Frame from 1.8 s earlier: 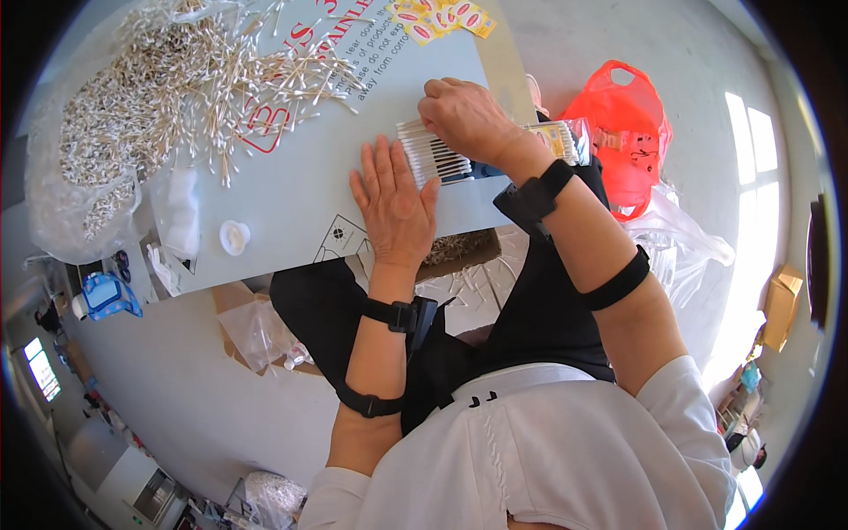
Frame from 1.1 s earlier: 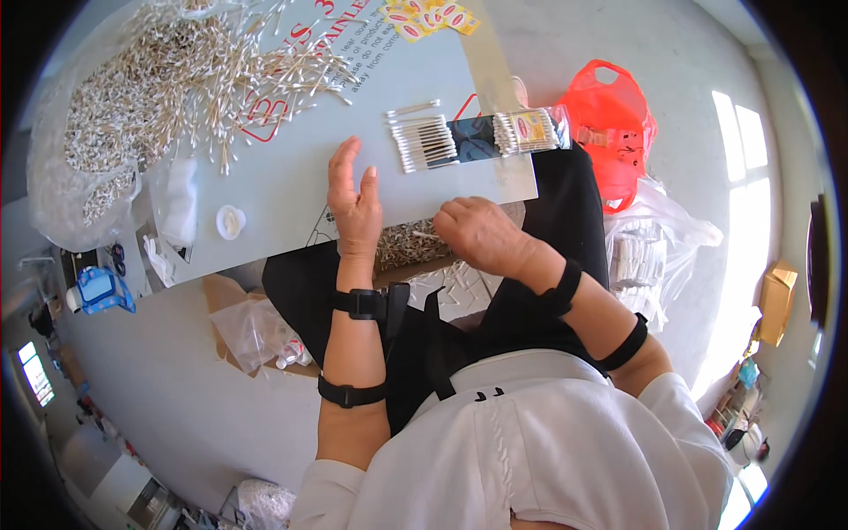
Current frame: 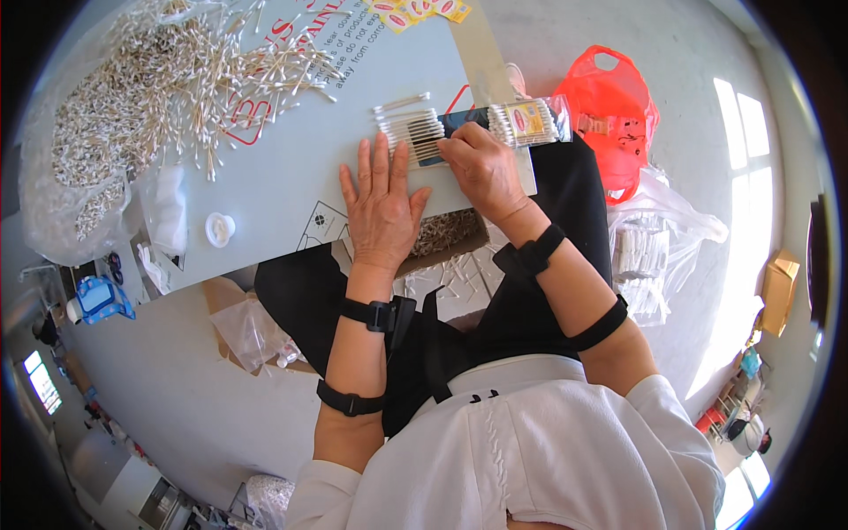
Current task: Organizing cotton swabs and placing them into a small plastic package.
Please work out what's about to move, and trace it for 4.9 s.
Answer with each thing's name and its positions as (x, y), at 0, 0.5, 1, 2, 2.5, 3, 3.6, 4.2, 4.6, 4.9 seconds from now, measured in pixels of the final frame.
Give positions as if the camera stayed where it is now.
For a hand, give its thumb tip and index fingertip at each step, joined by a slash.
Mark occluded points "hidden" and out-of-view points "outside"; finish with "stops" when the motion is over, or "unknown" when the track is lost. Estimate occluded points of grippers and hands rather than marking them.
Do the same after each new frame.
row of cotton swabs: (415, 138) (417, 138) (417, 138) (419, 139) (420, 141) (420, 146) (420, 147) (441, 138) (448, 135) (452, 135)
right hand: (447, 153)/(443, 144) (459, 160)/(456, 151) (452, 157)/(449, 148) (447, 143)/(443, 132) (442, 136)/(442, 131) (431, 123)/(430, 120) (432, 98)/(429, 88) (462, 108)/(452, 89) (475, 150)/(463, 106) (474, 157)/(461, 113)

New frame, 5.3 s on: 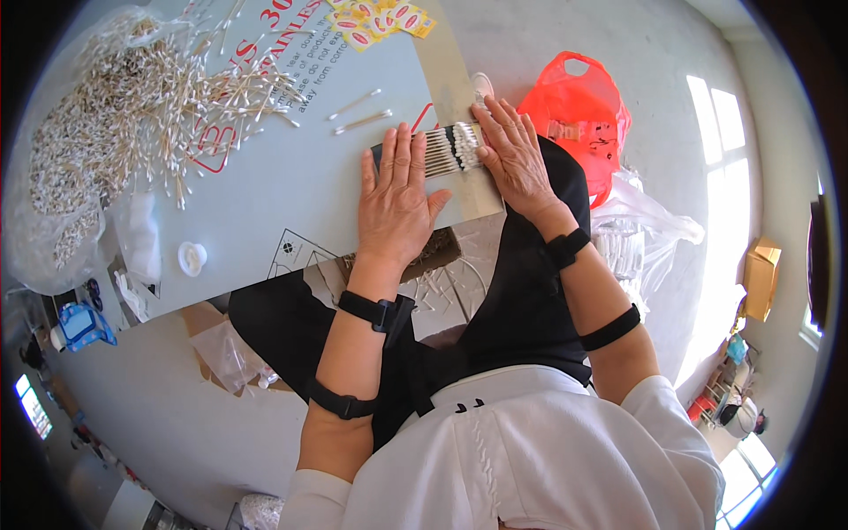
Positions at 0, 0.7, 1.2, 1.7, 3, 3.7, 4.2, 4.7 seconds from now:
clear swab packet with yellow label: (477, 143) (484, 140) (482, 141) (487, 140) (493, 137) (499, 136) (516, 130) (482, 175)
row of cotton swabs: (433, 152) (437, 150) (459, 145) hidden hidden hidden hidden hidden
dark blue patterned strip: (431, 154) (460, 145) stops
left hand: (443, 191)/(419, 132) (422, 139)/(386, 104) (439, 125)/(419, 94) (452, 150)/(432, 120) (424, 124)/(424, 129) (419, 110)/(427, 120) (429, 136)/(430, 132) (442, 210)/(463, 166)
right hand: (476, 148)/(477, 106) (521, 122)/(523, 96) (508, 120)/(490, 104) (497, 136)/(500, 120) (495, 124)/(495, 113) (493, 124)/(492, 111) (520, 119)/(519, 108) (493, 152)/(475, 146)

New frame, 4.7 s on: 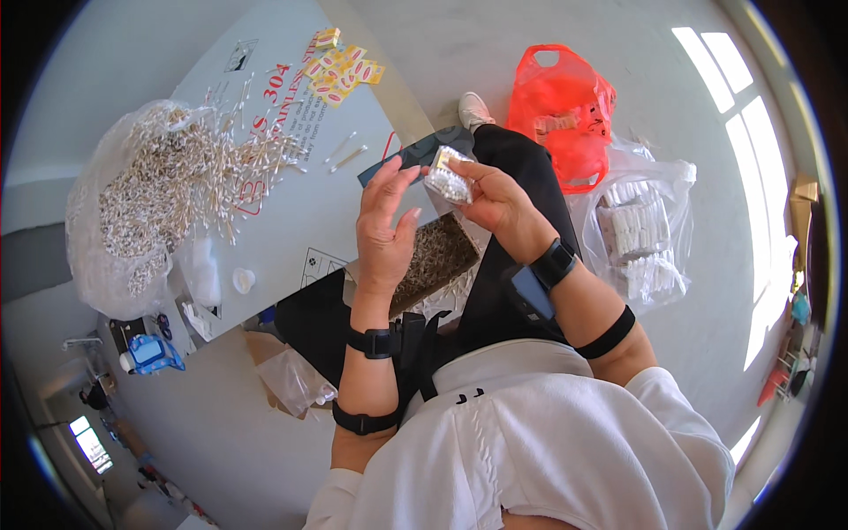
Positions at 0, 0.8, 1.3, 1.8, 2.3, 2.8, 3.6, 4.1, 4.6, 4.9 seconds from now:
clear swab packet with yellow label: (449, 176) (457, 219) (455, 216) (433, 219) (421, 193) (418, 191) (418, 188) (411, 192) stops
left hand: (412, 209)/(412, 171) (406, 151)/(394, 153) (417, 140)/(392, 148) (425, 236)/(425, 212) (410, 210)/(401, 191) (418, 188)/(415, 187) (419, 179)/(417, 180) (406, 185)/(409, 181) (399, 205)/(396, 196) (405, 203)/(398, 184)
right hand: (453, 155)/(440, 155) (452, 213)/(442, 211) (453, 210)/(442, 209) (429, 199)/(416, 200) (448, 190)/(443, 181) (429, 198)/(424, 181) (432, 189)/(426, 173) (430, 184)/(429, 182) (427, 187)/(424, 181) (409, 191)/(415, 174)

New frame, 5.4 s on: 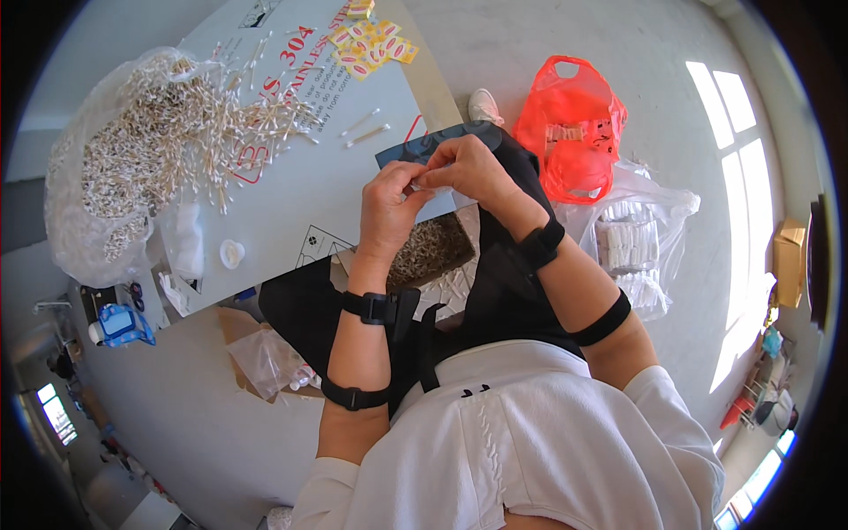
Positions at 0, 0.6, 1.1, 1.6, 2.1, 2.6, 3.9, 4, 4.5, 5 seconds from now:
clear swab packet with yellow label: (421, 183) (437, 178) (434, 181) (422, 192) (421, 197) (419, 193) (413, 200) (412, 202) (406, 199) (403, 198)
left hand: (430, 193)/(426, 171) (424, 189)/(422, 174) (419, 191)/(415, 190) (409, 195)/(405, 189) (408, 194)/(405, 195) (399, 190)/(398, 190) (402, 203)/(397, 202) (402, 205)/(395, 202) stops
right hand: (423, 183)/(435, 176) (456, 183)/(450, 167) (455, 187)/(462, 179) (440, 187)/(446, 183) (444, 189)/(443, 184) (433, 183)/(435, 179) (424, 203)/(426, 191) (425, 200)/(429, 191) (425, 198)/(430, 193) (414, 198)/(419, 192)

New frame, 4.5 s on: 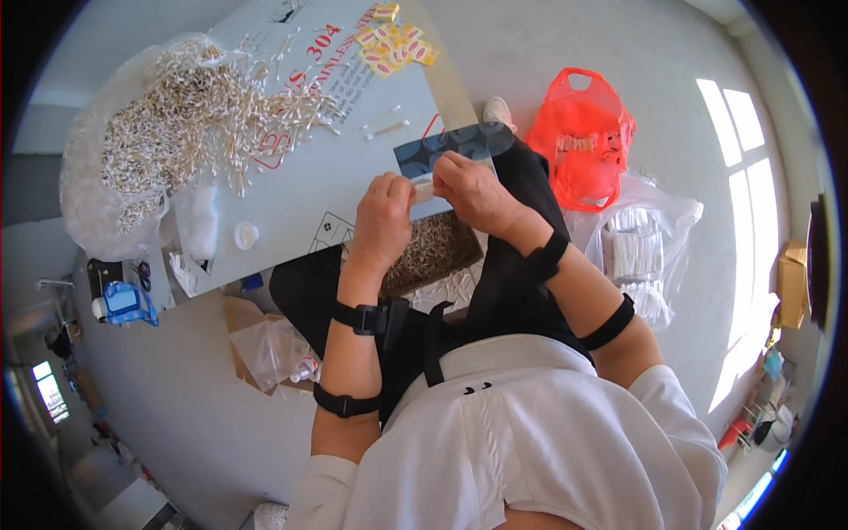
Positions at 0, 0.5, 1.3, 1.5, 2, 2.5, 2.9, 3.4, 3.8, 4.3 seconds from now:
clear swab packet with yellow label: (423, 191) (420, 189) (418, 186) (416, 184) (407, 189) (405, 183) (417, 181) (416, 177) (417, 179) (410, 183)
left hand: (409, 198)/(410, 196) (412, 197)/(407, 191) (397, 195)/(398, 187) (398, 196)/(396, 189) (395, 191)/(393, 185) (377, 195)/(374, 189) (405, 189)/(399, 184) (412, 179)/(402, 175) (405, 176)/(399, 172) (402, 185)/(399, 177)
right hand: (441, 191)/(446, 186) (430, 190)/(436, 184) (433, 179)/(437, 175) (433, 181)/(438, 175) (415, 179)/(417, 172) (454, 169)/(456, 161) (432, 174)/(432, 168) (423, 172)/(428, 166) (423, 167)/(429, 160) (415, 176)/(419, 169)

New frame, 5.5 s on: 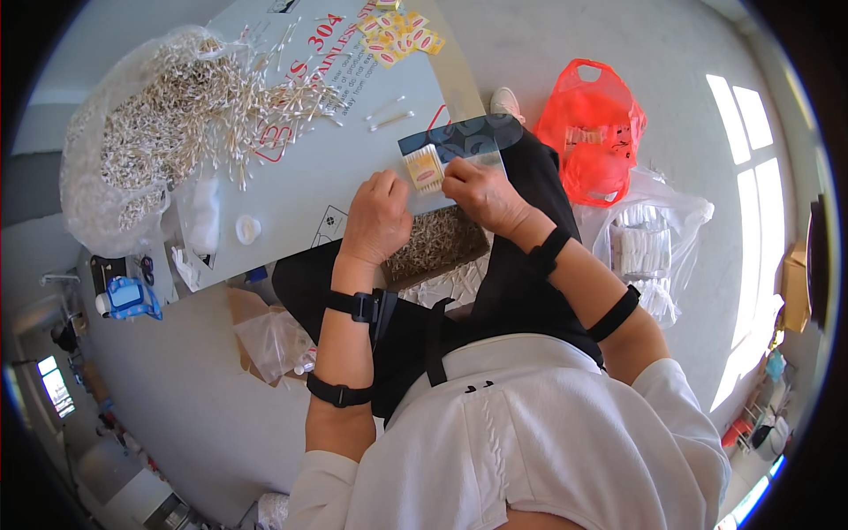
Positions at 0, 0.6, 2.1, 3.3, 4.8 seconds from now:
clear swab packet with yellow label: (424, 170) (439, 178) (442, 266) (443, 291) (438, 246)
left hand: (399, 207)/(402, 195) (467, 153)/(446, 111) (470, 281)/(447, 256) (474, 309)/(457, 285) (446, 262)/(434, 239)
right hand: (453, 193)/(453, 189) (468, 197)/(473, 195) (453, 272)/(452, 243) (456, 287)/(454, 264) (453, 250)/(442, 223)

